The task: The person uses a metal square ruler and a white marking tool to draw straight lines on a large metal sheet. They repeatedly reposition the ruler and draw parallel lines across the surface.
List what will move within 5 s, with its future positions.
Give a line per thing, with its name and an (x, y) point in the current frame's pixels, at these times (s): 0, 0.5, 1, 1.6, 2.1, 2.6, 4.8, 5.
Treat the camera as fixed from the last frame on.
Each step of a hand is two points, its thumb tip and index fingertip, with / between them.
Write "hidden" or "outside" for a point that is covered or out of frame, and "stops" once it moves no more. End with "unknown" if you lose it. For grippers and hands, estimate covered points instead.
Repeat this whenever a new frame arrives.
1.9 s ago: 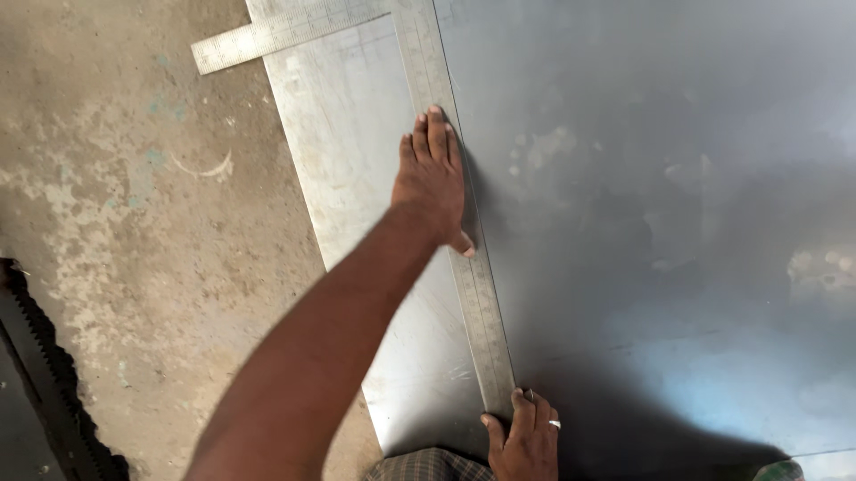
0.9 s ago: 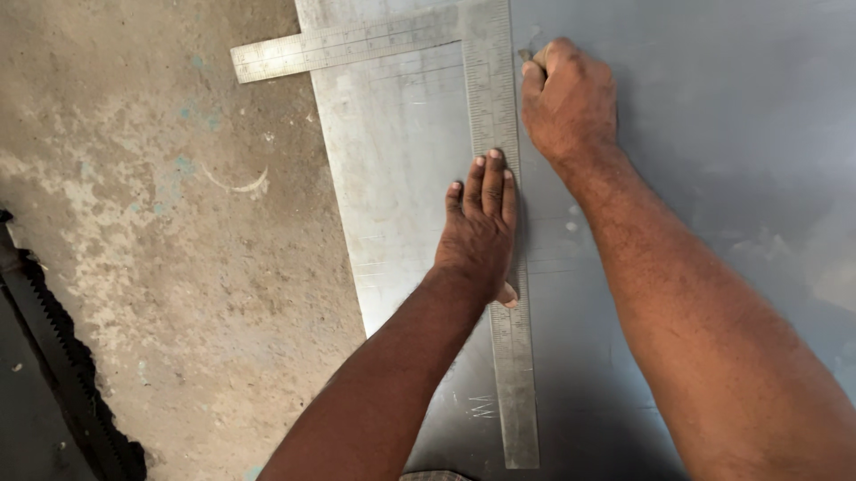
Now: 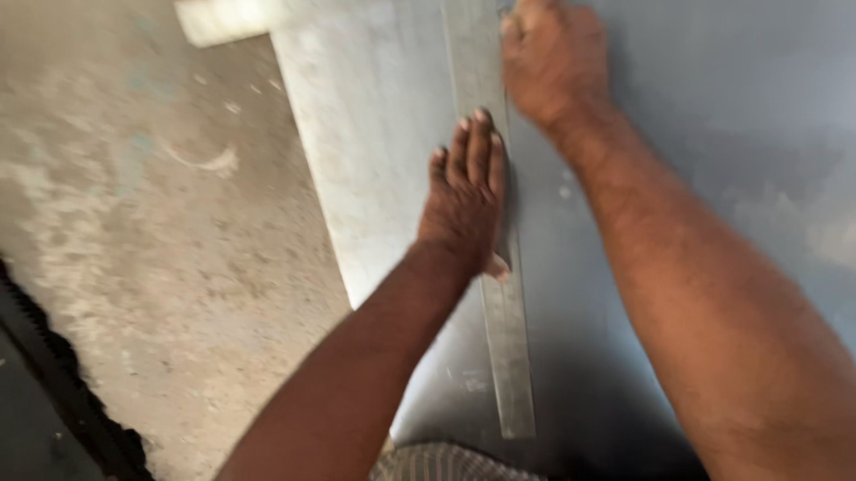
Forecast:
metal L-shaped square ruler: (492, 207) (500, 239) (511, 238) (509, 240) (528, 227) (509, 239) (499, 244) (497, 246)
small marking tool: (510, 19) (525, 255) (543, 310) (574, 403) (565, 412) (555, 420) (540, 420) (544, 424)
left hand: (506, 275)/(494, 129) (499, 279)/(488, 137) (519, 274)/(487, 148) (549, 198)/(488, 106) (551, 184)/(457, 110) (523, 197)/(460, 113) (516, 204)/(472, 153) (520, 201)/(451, 118)
right hand: (518, 40)/(531, 51) (532, 286)/(542, 284) (547, 352)/(555, 353) (567, 423)/(580, 393) (537, 443)/(577, 402) (508, 466)/(547, 420) (488, 463)/(523, 430) (494, 457)/(527, 419)

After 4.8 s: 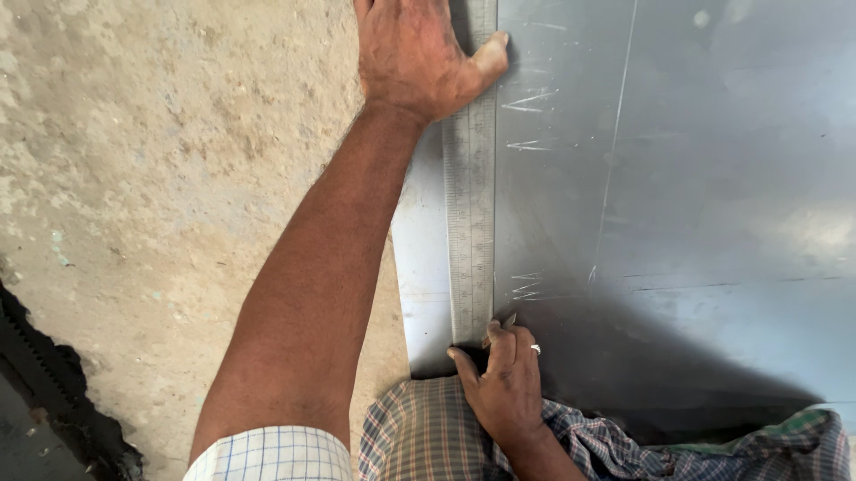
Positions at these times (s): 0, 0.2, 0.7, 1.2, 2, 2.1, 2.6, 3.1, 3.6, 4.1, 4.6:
metal L-shaped square ruler: (472, 114) (468, 114) (465, 93) (466, 99) (459, 104) (459, 102) (443, 115) (438, 111) (434, 98) (418, 71) (401, 3)
small marking tool: (510, 321) (514, 326) (518, 312) (520, 315) (509, 319) (509, 317) (477, 325) (473, 318) (470, 309) (485, 302) outside
left hand: (494, 57)/outside (496, 45)/outside (487, 13)/outside (486, 20)/outside (478, 34)/outside (481, 34)/outside (480, 53)/outside (477, 32)/outside (470, 26)/outside (426, 98)/outside (415, 91)/outside
right hand: (451, 361)/(491, 329) (460, 356)/(497, 320) (464, 353)/(504, 314) (464, 354)/(502, 317) (453, 355)/(492, 319) (449, 358)/(489, 321) (421, 359)/(462, 329) (416, 349)/(457, 322) (416, 342)/(455, 313) (447, 329)/(473, 306) outside

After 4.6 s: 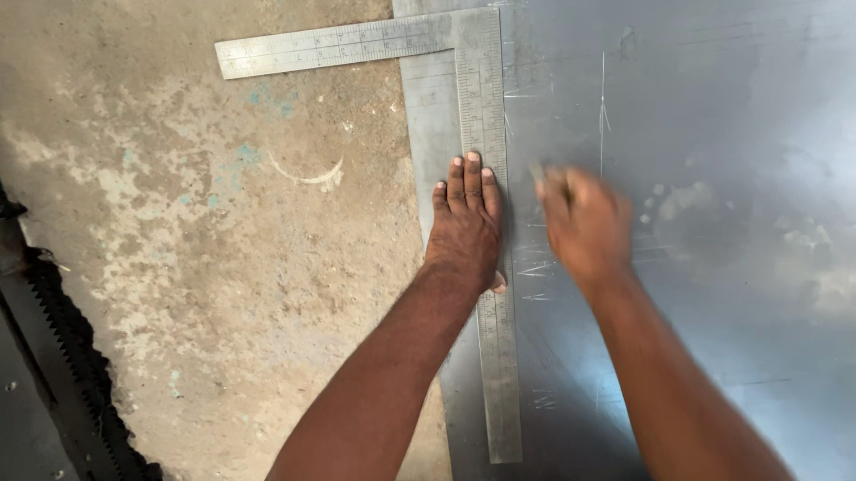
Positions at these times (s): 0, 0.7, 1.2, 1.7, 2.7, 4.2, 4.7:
metal L-shaped square ruler: (490, 240) (489, 233) (491, 238) (487, 237) (500, 278) (503, 290) (503, 287)
small marking tool: (539, 175) (520, 66) (535, 71) (511, 301) (510, 426) (532, 465) (527, 469)
left hand: (497, 291)/(485, 169) (500, 286)/(485, 162) (499, 285)/(486, 162) (498, 285)/(484, 161) (501, 299)/(489, 179) (518, 244)/(506, 187) (530, 241)/(477, 177)
right hand: (543, 182)/(548, 198) (515, 97)/(523, 100) (528, 80)/(538, 89) (506, 304)/(516, 295) (510, 425)/(516, 432) outside/(519, 463) outside/(516, 473)

